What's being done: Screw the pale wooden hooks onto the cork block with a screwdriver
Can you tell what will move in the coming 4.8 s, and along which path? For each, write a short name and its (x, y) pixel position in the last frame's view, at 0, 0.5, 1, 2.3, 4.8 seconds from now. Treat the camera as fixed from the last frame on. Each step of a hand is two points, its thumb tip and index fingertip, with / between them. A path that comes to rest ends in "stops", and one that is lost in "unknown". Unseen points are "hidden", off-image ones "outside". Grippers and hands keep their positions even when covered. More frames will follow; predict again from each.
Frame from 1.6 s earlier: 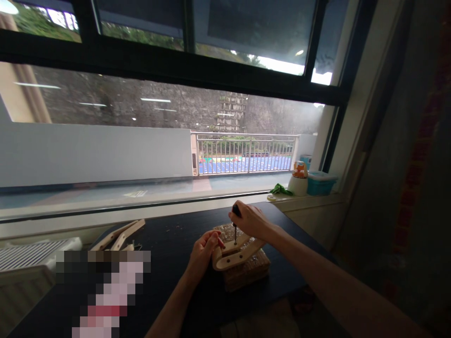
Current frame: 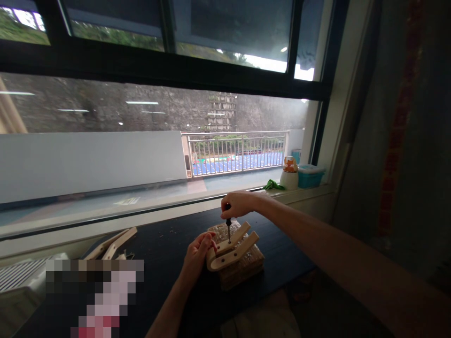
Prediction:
left hand: (212, 234)/(216, 236) (211, 234)/(216, 236) (217, 228)/(218, 234) (231, 242)/(229, 244) (229, 242)/(229, 245)

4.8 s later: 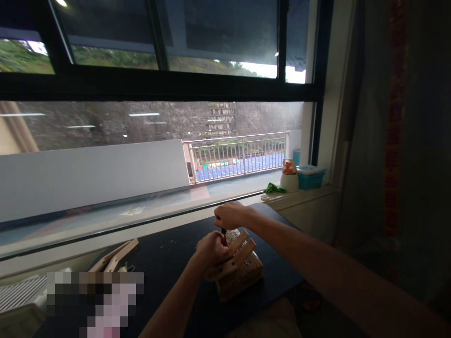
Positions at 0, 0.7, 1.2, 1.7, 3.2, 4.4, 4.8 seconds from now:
left hand: (228, 251)/(227, 254) (227, 251)/(226, 253) (226, 251)/(226, 254) (226, 250)/(226, 254) (211, 234)/(211, 228) (208, 248)/(215, 249) (208, 248)/(215, 250)

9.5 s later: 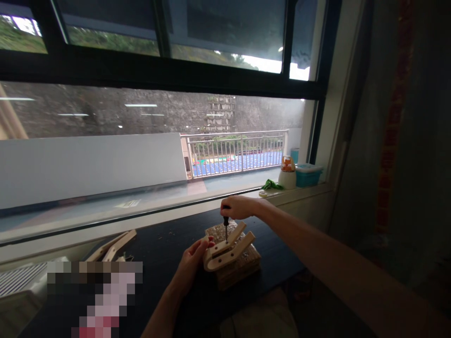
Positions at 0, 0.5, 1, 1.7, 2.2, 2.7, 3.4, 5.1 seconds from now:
left hand: (207, 240)/(213, 239) (208, 240)/(213, 239) (208, 241)/(213, 239) (216, 237)/(215, 233) (226, 235)/(224, 238) (229, 243)/(227, 242) (233, 236)/(231, 232) (230, 247)/(228, 243)

